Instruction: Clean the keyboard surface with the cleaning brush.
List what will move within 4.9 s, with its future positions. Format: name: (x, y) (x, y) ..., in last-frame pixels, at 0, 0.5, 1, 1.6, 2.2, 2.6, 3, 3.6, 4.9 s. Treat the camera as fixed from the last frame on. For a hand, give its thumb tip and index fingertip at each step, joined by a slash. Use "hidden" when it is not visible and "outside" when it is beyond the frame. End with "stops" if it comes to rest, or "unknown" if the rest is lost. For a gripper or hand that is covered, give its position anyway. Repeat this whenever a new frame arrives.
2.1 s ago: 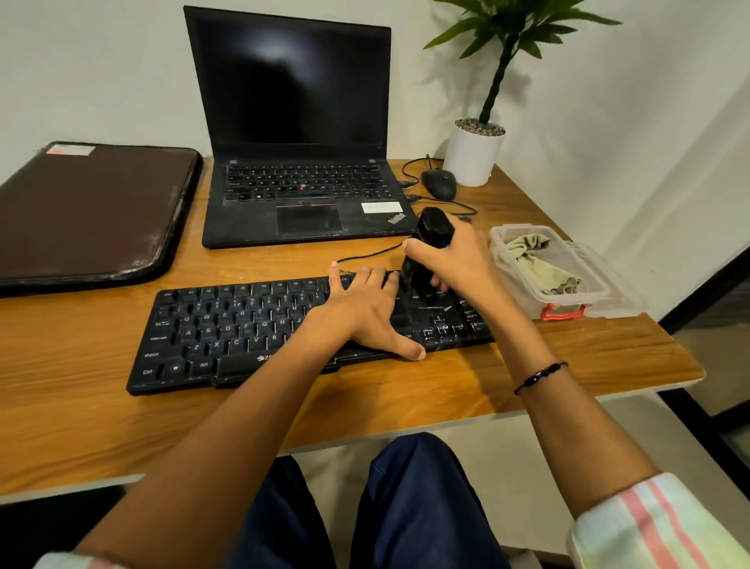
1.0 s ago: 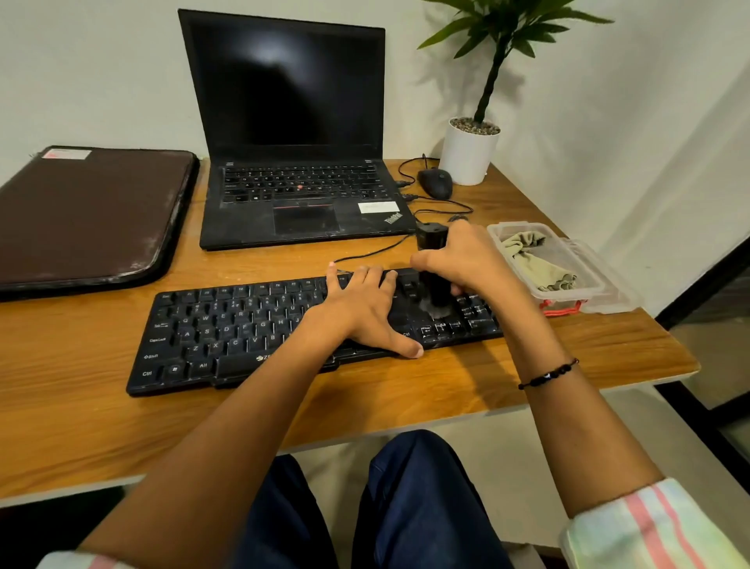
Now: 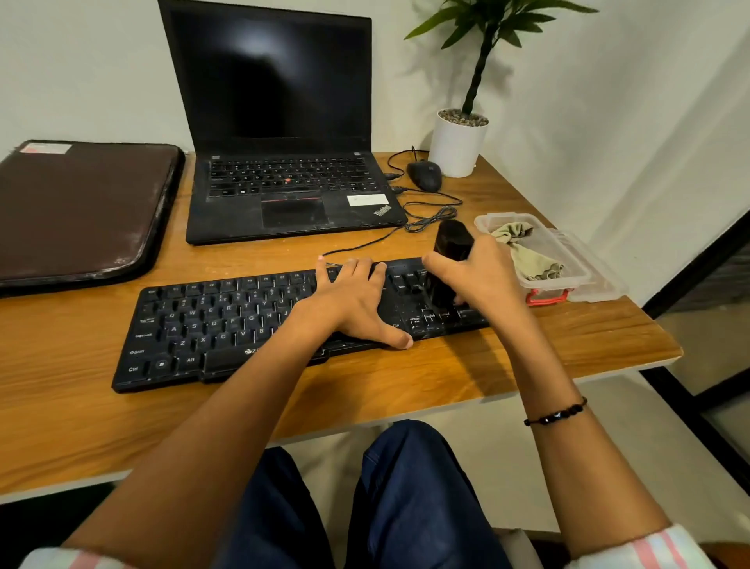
black cleaning brush: (448, 263) (468, 277) (464, 264) (460, 286) (437, 276) (446, 256) (433, 281) (418, 265) (446, 261)
right hand: (426, 251)/(445, 258) (442, 265)/(459, 269) (436, 256)/(453, 256) (433, 269)/(453, 272) (412, 267)/(431, 266) (417, 252)/(437, 246) (406, 270)/(423, 272) (388, 260)/(408, 261) (421, 251)/(438, 253)

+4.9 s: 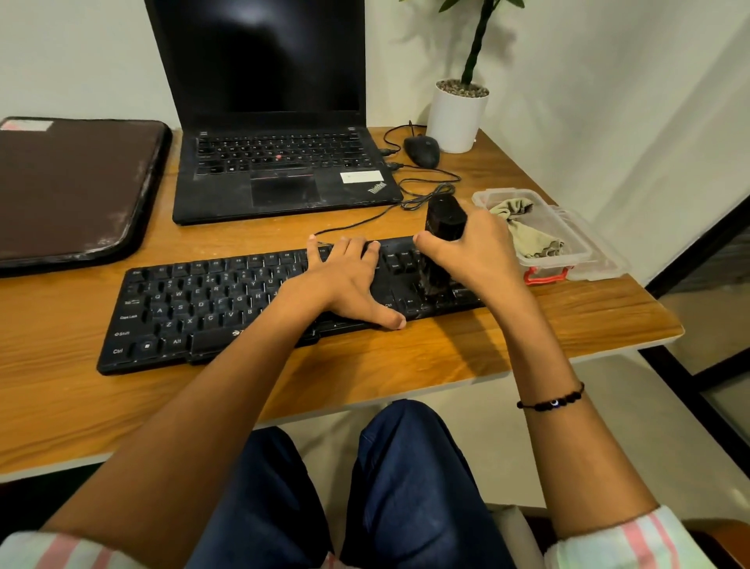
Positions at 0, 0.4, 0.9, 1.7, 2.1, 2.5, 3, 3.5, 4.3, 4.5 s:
black cleaning brush: (441, 239) (450, 261) (408, 226) (412, 223) (409, 221) (416, 223) (423, 205) (433, 208) (424, 205) (413, 210)
black external keyboard: (301, 298) (303, 298) (302, 300) (300, 300) (301, 301) (298, 301) (299, 302) (299, 304) (292, 308) (290, 310)
left hand: (404, 320)/(377, 237) (405, 320)/(378, 238) (405, 320)/(378, 238) (405, 320)/(378, 238) (406, 321)/(383, 237) (404, 322)/(391, 239) (404, 322)/(393, 239) (428, 319)/(406, 235) (419, 323)/(394, 236) (415, 326)/(391, 237)
right hand: (414, 229)/(433, 231) (424, 248)/(444, 249) (383, 219)/(399, 219) (388, 214)/(407, 217) (385, 210)/(398, 210) (394, 211)/(412, 217) (398, 199)/(414, 195) (409, 199)/(428, 199) (400, 198)/(422, 201) (392, 203)/(408, 203)

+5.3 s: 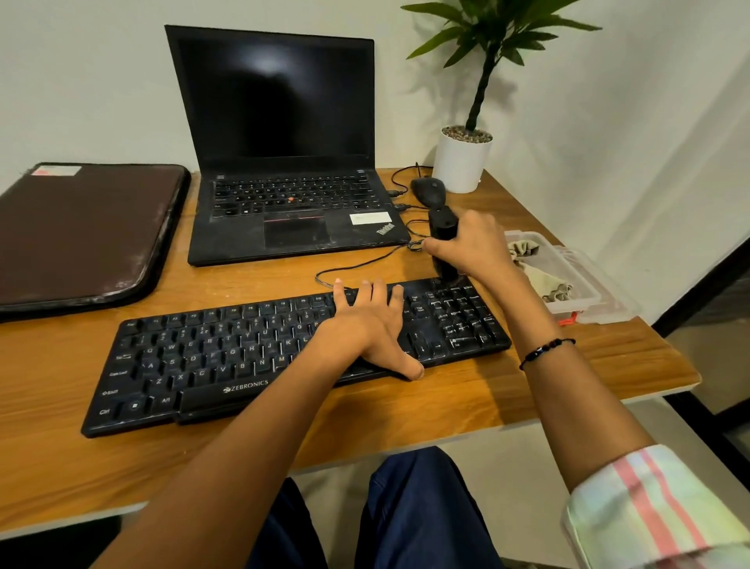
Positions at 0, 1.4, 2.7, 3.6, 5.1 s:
black cleaning brush: (444, 242) (460, 246) (460, 247) (442, 254) (443, 274)
left hand: (422, 371)/(398, 280) (420, 370)/(418, 279) stops
right hand: (422, 240)/(443, 235) (438, 232)/(457, 236) (438, 238)/(460, 241) (420, 247)/(438, 248) (421, 268)/(440, 270)

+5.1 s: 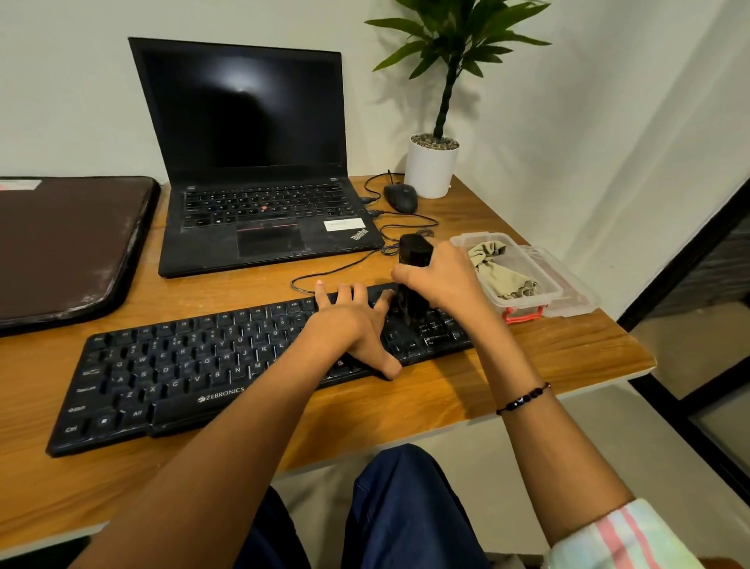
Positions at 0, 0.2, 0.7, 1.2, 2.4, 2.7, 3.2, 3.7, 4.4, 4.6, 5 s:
black cleaning brush: (414, 275) (412, 260) (426, 284) (432, 295) (448, 286) (452, 289) (444, 289) (438, 277) (436, 270) (437, 262) (435, 276)
right hand: (393, 269)/(411, 270) (388, 256)/(407, 254) (403, 272)/(422, 274) (408, 284)/(426, 286) (424, 278)/(440, 279) (430, 281)/(445, 276) (418, 278)/(437, 278) (411, 268)/(430, 268) (411, 264)/(429, 264) (412, 259)/(430, 260) (413, 260)/(432, 268)

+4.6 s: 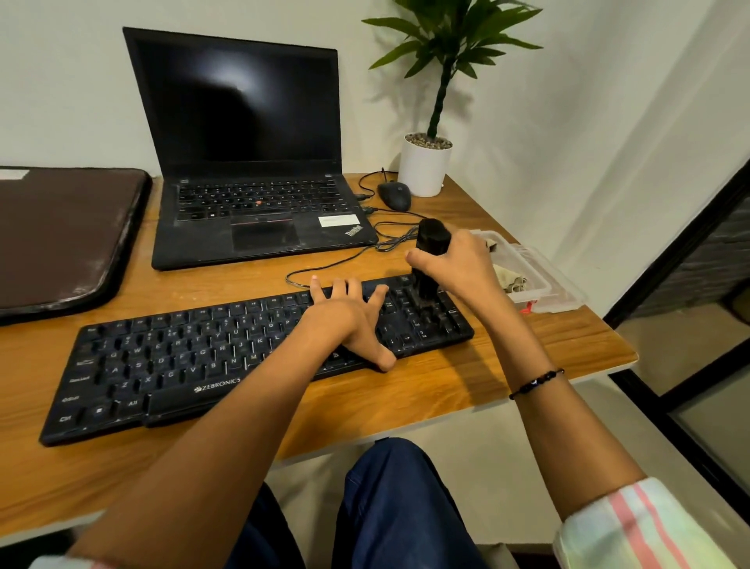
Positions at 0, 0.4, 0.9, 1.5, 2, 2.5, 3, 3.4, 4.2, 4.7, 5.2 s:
black cleaning brush: (430, 258) (428, 272) (427, 271) (420, 263) (427, 257) (425, 246) (426, 246) (428, 257) (439, 258) (444, 259) (453, 275)
left hand: (392, 363)/(385, 278) (391, 363)/(384, 278) (391, 363)/(384, 277) (391, 362)/(384, 277) (390, 363)/(385, 277) (438, 351)/(398, 264) (438, 351)/(408, 269) (437, 351)/(412, 273) stops
right hand: (406, 255)/(423, 256) (407, 255)/(425, 264) (406, 260)/(422, 265) (399, 251)/(417, 255) (404, 248)/(423, 250) (405, 243)/(423, 239) (409, 242)/(427, 240) (408, 253)/(431, 251) (422, 251)/(438, 249) (429, 254)/(445, 251) (429, 264)/(444, 266)

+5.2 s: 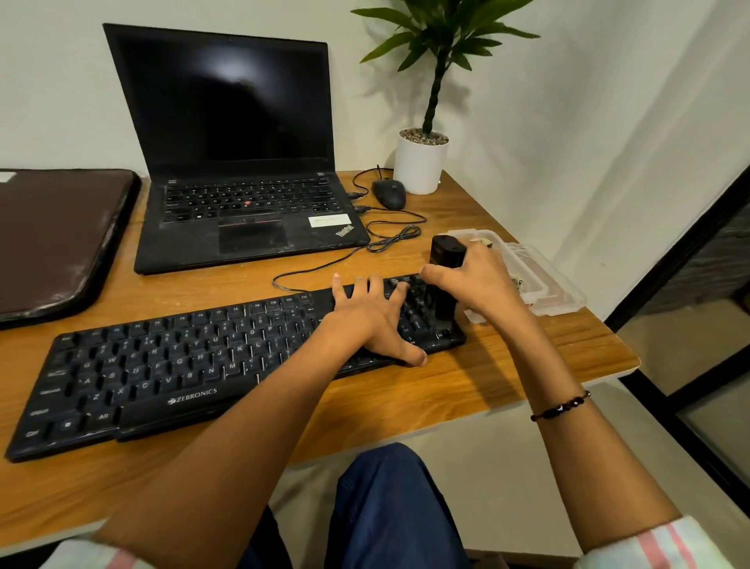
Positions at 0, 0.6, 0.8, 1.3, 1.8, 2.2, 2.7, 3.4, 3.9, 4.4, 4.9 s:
black cleaning brush: (444, 278) (447, 278) (449, 283) (443, 287) (437, 276) (439, 268) (418, 247) (416, 244) (428, 253) (410, 271) (436, 266)
left hand: (426, 357)/(404, 275) (426, 357)/(404, 274) (426, 357)/(404, 275) (426, 355)/(404, 275) (426, 358)/(404, 275) (426, 358)/(404, 274) (426, 357)/(387, 272) (426, 357)/(384, 274) (418, 363)/(383, 273) (408, 366)/(379, 278) (410, 365)/(381, 274)
right hand: (419, 267)/(435, 268) (419, 275)/(435, 269) (420, 279)/(437, 273) (415, 284)/(431, 278) (408, 277)/(428, 265) (410, 272)/(428, 262) (393, 245)/(414, 238) (396, 239)/(416, 227) (403, 251)/(421, 244) (389, 263)/(407, 268) (410, 261)/(430, 262)

